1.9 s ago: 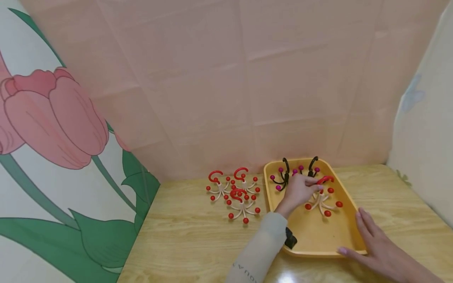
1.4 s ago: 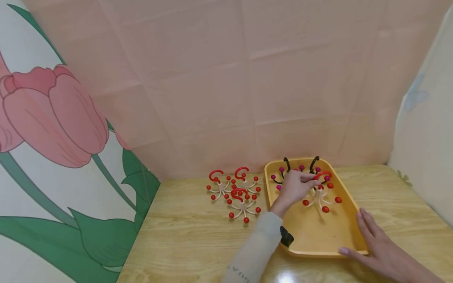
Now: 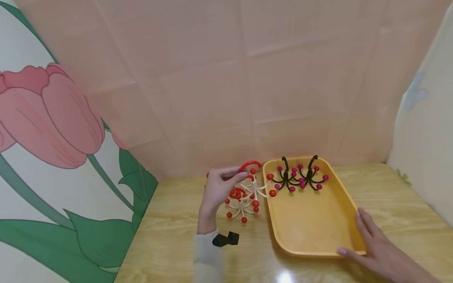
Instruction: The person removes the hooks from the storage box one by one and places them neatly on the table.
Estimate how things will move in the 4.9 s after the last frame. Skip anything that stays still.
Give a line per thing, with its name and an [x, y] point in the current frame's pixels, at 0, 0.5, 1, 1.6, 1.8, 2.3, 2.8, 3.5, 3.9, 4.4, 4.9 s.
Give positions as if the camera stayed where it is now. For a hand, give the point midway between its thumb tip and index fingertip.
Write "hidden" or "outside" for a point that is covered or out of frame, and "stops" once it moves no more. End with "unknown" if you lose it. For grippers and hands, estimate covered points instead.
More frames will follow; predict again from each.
white multi-prong hook with red tips: [254, 186] [226, 197] [211, 204] [210, 207] [210, 208] stops
left hand: [256, 172] [224, 184] [210, 192] [210, 196] [210, 197] [212, 198] [214, 196] [214, 198] [213, 199] [213, 191] [229, 178]

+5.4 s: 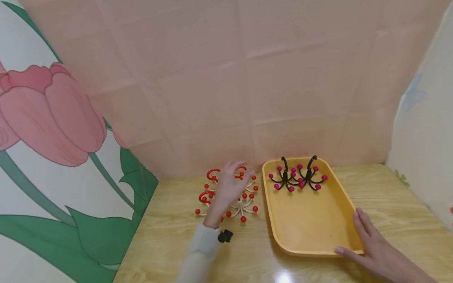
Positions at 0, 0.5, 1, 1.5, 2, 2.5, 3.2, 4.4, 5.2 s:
black multi-prong hook with magenta tips: [285, 178] [285, 178] [285, 178] [285, 178] [287, 178] [287, 178] [285, 178] [283, 167] [277, 175]
left hand: [260, 168] [290, 164] [295, 159] [298, 161] [298, 164] [295, 164] [296, 166] [291, 154] [282, 163]

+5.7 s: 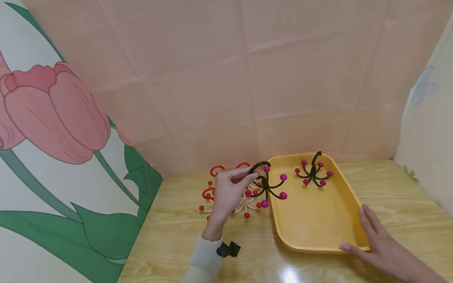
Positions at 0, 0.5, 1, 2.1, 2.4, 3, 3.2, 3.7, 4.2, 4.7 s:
black multi-prong hook with magenta tips: [265, 184] [250, 204] [247, 219] [248, 227] [248, 228] [248, 228] [245, 225] stops
left hand: [266, 173] [251, 193] [247, 207] [250, 216] [249, 217] [250, 216] [253, 212] [272, 194] [303, 174] [313, 162]

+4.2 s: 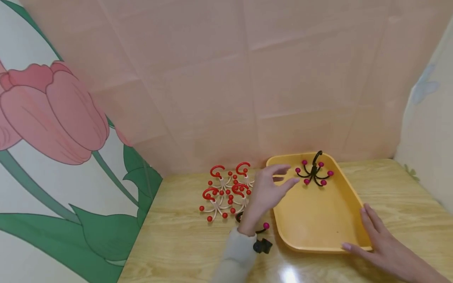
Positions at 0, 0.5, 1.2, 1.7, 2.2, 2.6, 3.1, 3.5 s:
black multi-prong hook with magenta tips: [314, 171] [314, 171] [314, 171] [314, 171] [315, 172] [315, 172] [313, 168] [313, 159]
left hand: [304, 174] [314, 162] [323, 166] [326, 167] [324, 165] [326, 159] [323, 154] [324, 145]

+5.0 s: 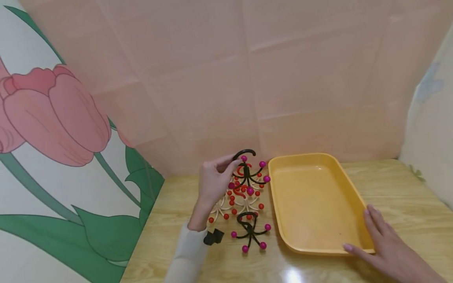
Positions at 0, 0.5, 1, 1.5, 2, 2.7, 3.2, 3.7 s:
black multi-prong hook with magenta tips: [246, 173] [218, 193] [214, 215] [213, 225] [207, 229] [209, 231] stops
left hand: [249, 158] [216, 180] [211, 204] [212, 214] [204, 218] [207, 222] stops

